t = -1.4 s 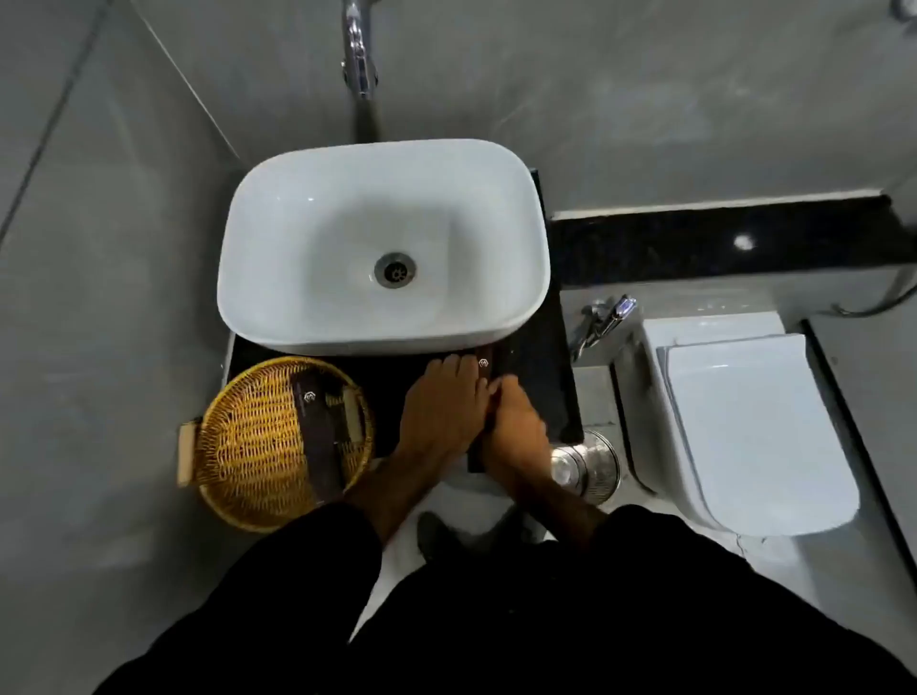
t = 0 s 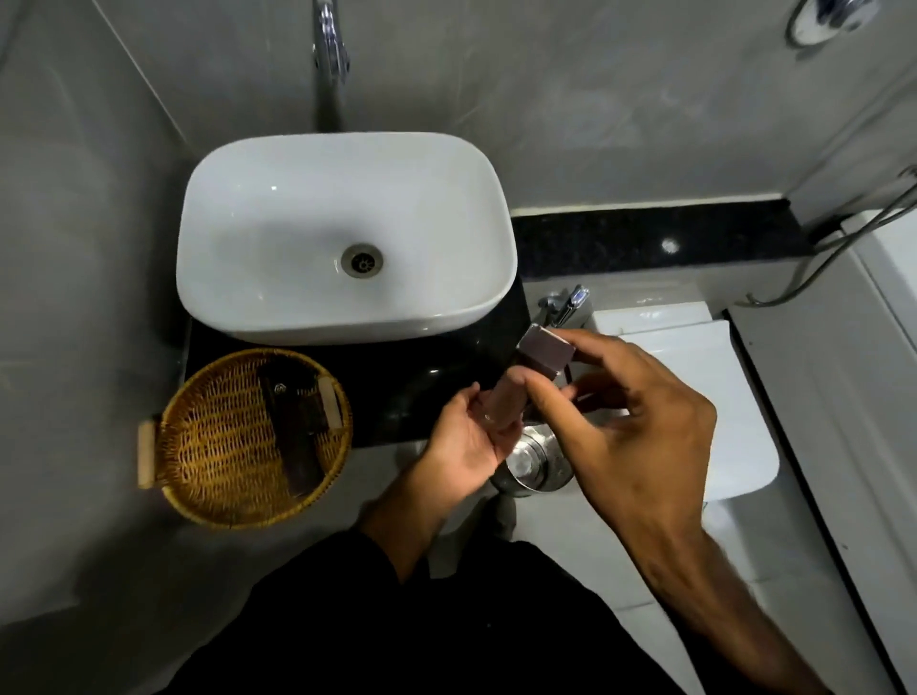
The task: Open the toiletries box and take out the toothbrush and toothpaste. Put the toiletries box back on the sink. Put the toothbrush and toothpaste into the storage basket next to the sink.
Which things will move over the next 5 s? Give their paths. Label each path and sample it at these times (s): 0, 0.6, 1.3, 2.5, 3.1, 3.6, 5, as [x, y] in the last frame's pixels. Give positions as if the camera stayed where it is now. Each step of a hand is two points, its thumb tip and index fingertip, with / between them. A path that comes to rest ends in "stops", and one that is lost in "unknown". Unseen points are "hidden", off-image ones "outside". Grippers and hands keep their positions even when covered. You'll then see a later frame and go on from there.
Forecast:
long dark brown toiletries box: [521, 377] [571, 357] [665, 377] hidden hidden hidden hidden
white toothbrush: hidden hidden [524, 363] [460, 451] [304, 447] [265, 442] [248, 441]
small toothpaste tube with red cap: hidden [497, 418] [519, 413] [415, 416] [212, 464] [215, 427] hidden
left hand: [483, 387]/[503, 387] [498, 391]/[517, 402] [507, 377]/[511, 398] [439, 388]/[419, 377] [226, 420]/[255, 434] [227, 421]/[230, 417] [241, 432]/[252, 428]
right hand: [520, 372]/[546, 326] [597, 321]/[664, 250] [578, 420]/[592, 421] [428, 404]/[410, 436] [281, 432]/[258, 440] [252, 416]/[243, 426] [259, 413]/[259, 427]

